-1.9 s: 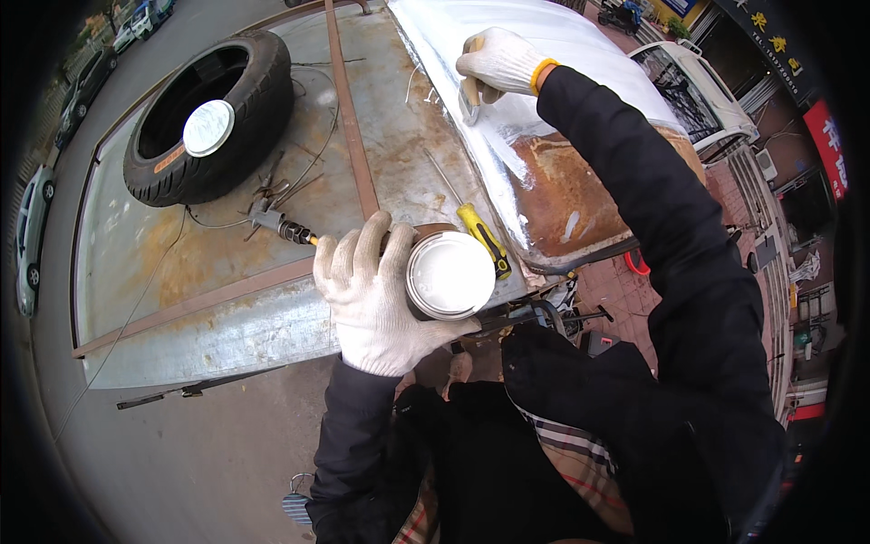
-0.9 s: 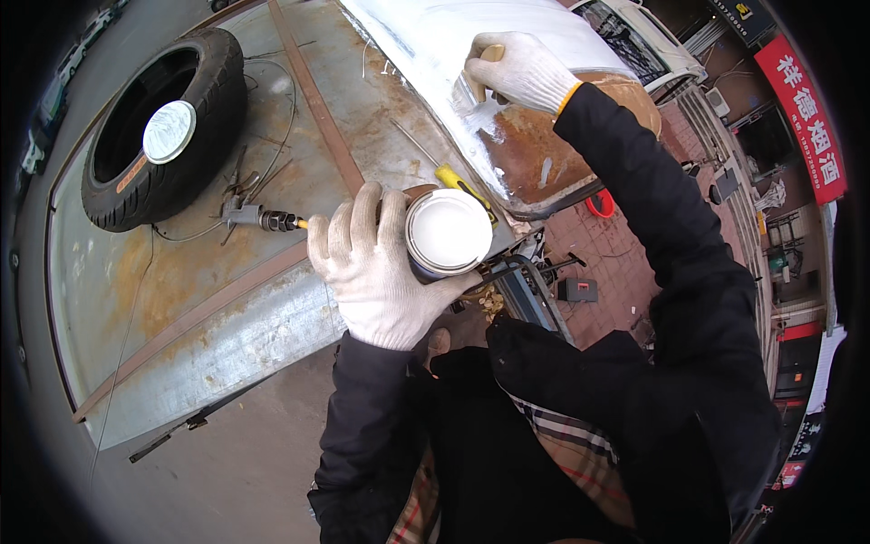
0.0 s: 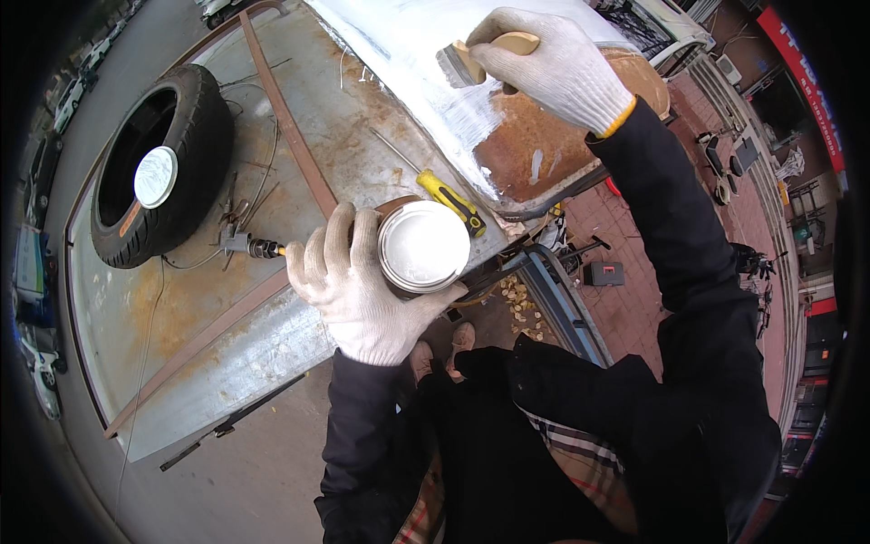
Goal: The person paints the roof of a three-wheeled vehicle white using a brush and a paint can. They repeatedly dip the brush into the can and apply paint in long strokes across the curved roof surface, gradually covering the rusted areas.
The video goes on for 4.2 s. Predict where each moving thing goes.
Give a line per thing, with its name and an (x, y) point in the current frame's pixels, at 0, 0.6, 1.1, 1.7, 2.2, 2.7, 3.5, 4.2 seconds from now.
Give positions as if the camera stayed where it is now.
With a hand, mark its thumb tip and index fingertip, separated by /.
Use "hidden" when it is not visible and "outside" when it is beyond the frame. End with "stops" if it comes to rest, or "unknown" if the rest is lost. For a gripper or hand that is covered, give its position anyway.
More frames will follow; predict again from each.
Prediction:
wooden-handled paintbrush: (478, 58) (396, 72) (503, 136) (357, 15) (506, 200) (511, 171) (493, 125) (497, 164)
right hand: (471, 55)/(476, 44) (403, 73)/(401, 74) (511, 132)/(509, 134) (370, 27)/(374, 26) (521, 211)/(513, 205) (509, 157)/(511, 155) (496, 118)/(494, 109) (506, 160)/(499, 155)

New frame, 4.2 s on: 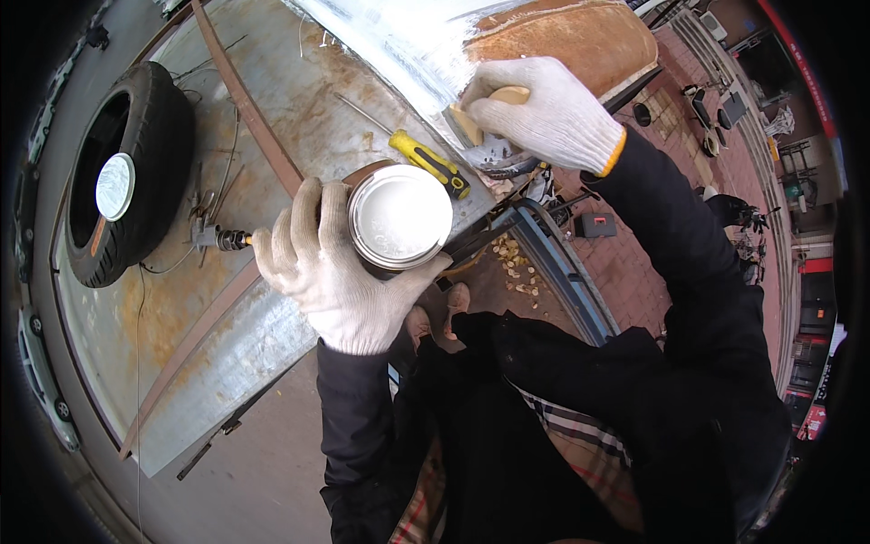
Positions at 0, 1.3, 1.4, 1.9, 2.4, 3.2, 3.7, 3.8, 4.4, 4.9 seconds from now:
wooden-handled paintbrush: (477, 118) (541, 135) (529, 120) (510, 127) (543, 129) (520, 140) (498, 116) (467, 101) (519, 80) (503, 80)
left hand: (428, 262)/(340, 183) (438, 257)/(336, 185) (441, 255)/(336, 182) (444, 255)/(336, 184) (446, 256)/(336, 184) (442, 256)/(337, 185) (432, 260)/(339, 186) (433, 262)/(341, 185) (427, 260)/(341, 185) (425, 259)/(341, 179)
right hand: (487, 113)/(479, 108) (538, 134)/(529, 124) (538, 134)/(532, 124) (513, 117)/(494, 109) (540, 124)/(525, 124) (533, 133)/(504, 128) (500, 116)/(490, 106) (463, 95)/(460, 90) (531, 69)/(523, 68) (498, 66)/(502, 57)

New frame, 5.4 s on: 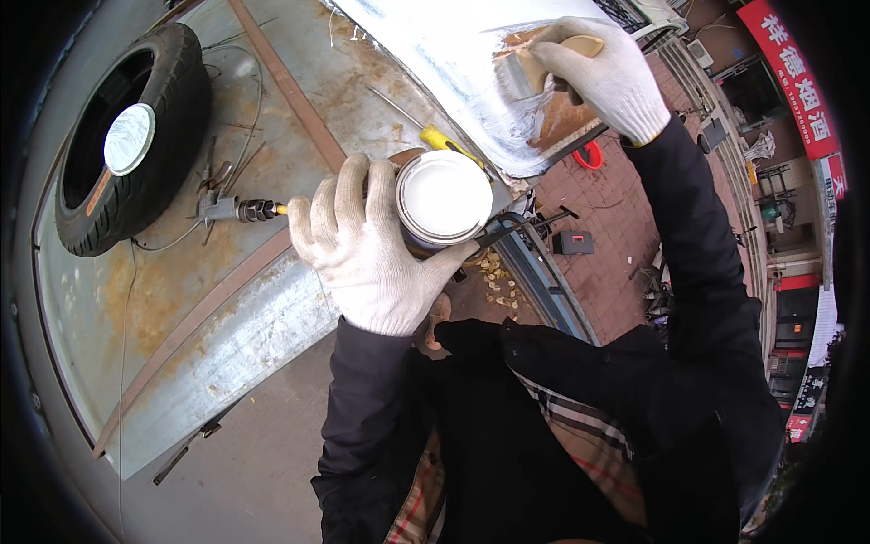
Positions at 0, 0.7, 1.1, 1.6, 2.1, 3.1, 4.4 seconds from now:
wooden-handled paintbrush: (536, 65) (562, 76) (633, 83) (575, 151) (663, 91) (642, 52) (629, 100)
left hand: (454, 249)/(389, 158) (454, 247)/(391, 161) (448, 251)/(389, 162) (441, 250)/(372, 168) (436, 251)/(351, 172) (431, 259)/(331, 185) (399, 279)/(295, 185)
right hand: (536, 54)/(536, 54) (575, 66)/(571, 67) (640, 81)/(638, 81) (585, 159)/(576, 145) (668, 93)/(665, 90) (638, 48)/(637, 48) (621, 101)/(627, 104)

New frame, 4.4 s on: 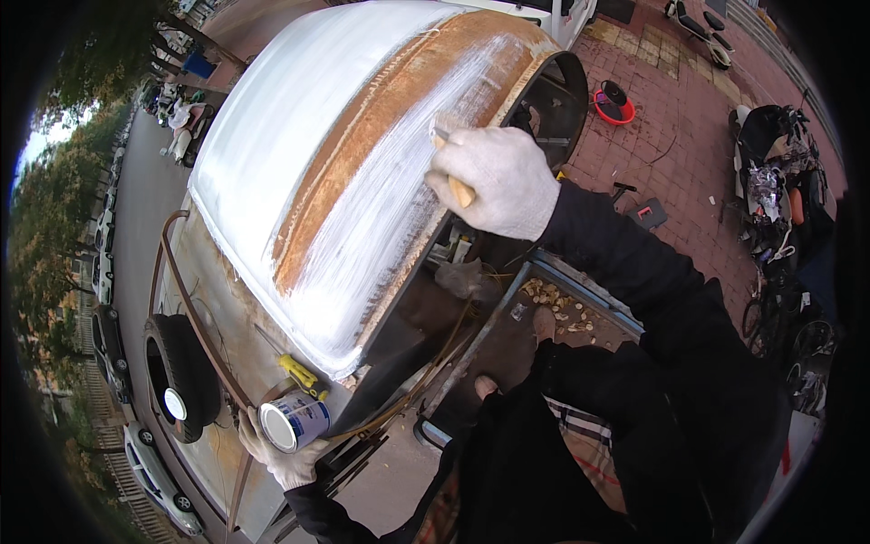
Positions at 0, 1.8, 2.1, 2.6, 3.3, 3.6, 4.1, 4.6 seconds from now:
wooden-handled paintbrush: (451, 166) (253, 422) (274, 421) (308, 372) (299, 159) (401, 94) (334, 122) (419, 61)
right hand: (435, 184)/(451, 178) (230, 419)/(242, 397) (253, 424)/(263, 399) (276, 347)/(287, 348) (312, 119)/(299, 137) (398, 51)/(409, 56) (329, 124)/(346, 119) (410, 38)/(416, 50)

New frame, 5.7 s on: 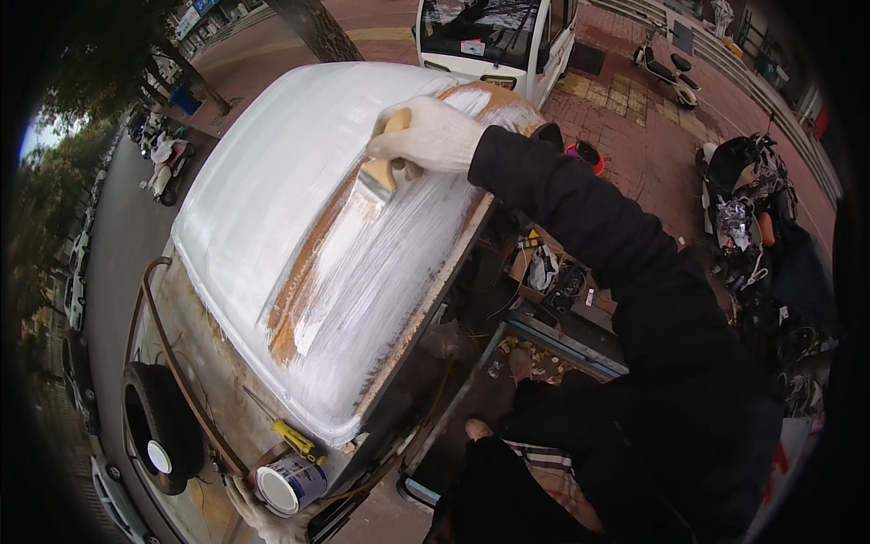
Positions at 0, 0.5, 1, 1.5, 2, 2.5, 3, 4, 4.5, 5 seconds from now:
wooden-handled paintbrush: (381, 171) (449, 64) (246, 325) (438, 84) (311, 205) (274, 277) (465, 44) (362, 196) (313, 274) (303, 272)
left hand: (309, 503)/(237, 473) (265, 497)/(229, 487) (246, 477)/(227, 472) (243, 479)/(228, 474) (249, 476)/(232, 470) (256, 472)/(232, 470) (246, 481)/(233, 474) (260, 473)/(234, 469) (257, 471)/(236, 467) (268, 473)/(240, 461)
right hand: (372, 153)/(378, 159) (435, 59)/(442, 62) (254, 326)/(265, 314) (432, 58)/(438, 64) (309, 204)/(320, 196) (261, 270)/(271, 262) (443, 36)/(454, 37) (342, 204)/(344, 217) (297, 283)/(311, 272) (277, 261)/(297, 250)

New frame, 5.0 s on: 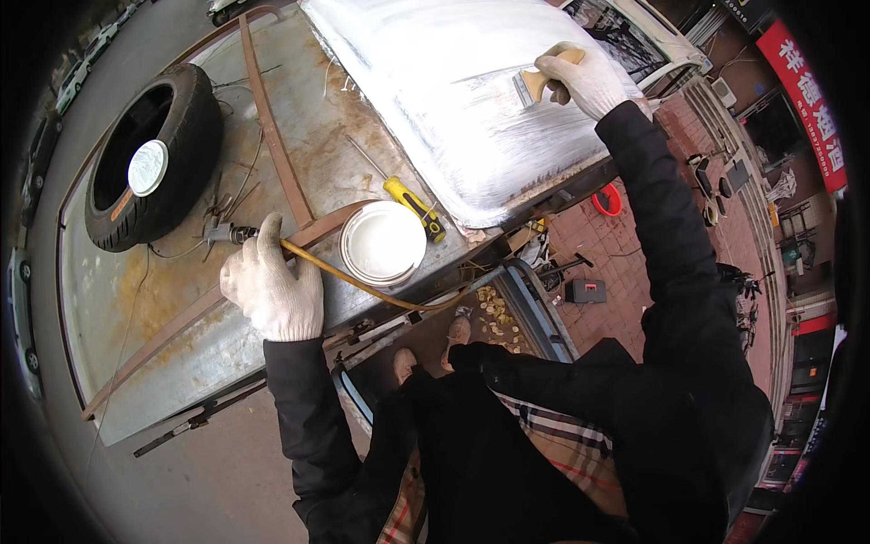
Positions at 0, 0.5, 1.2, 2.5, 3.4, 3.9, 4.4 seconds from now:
wooden-handled paintbrush: (537, 82) (431, 111) (478, 59) (570, 105) (672, 111) (637, 107) (651, 121)
left hand: (295, 256)/(276, 219) (300, 256)/(277, 220) (296, 262)/(276, 224) (282, 259)/(260, 227) (173, 273)/(175, 269) (196, 251)/(197, 249) (191, 250)/(190, 250)
right hand: (539, 59)/(539, 68) (444, 97)/(448, 95) (494, 33)/(494, 40) (579, 81)/(573, 88) (677, 103)/(673, 106) (637, 102)/(635, 106) (662, 120)/(655, 119)

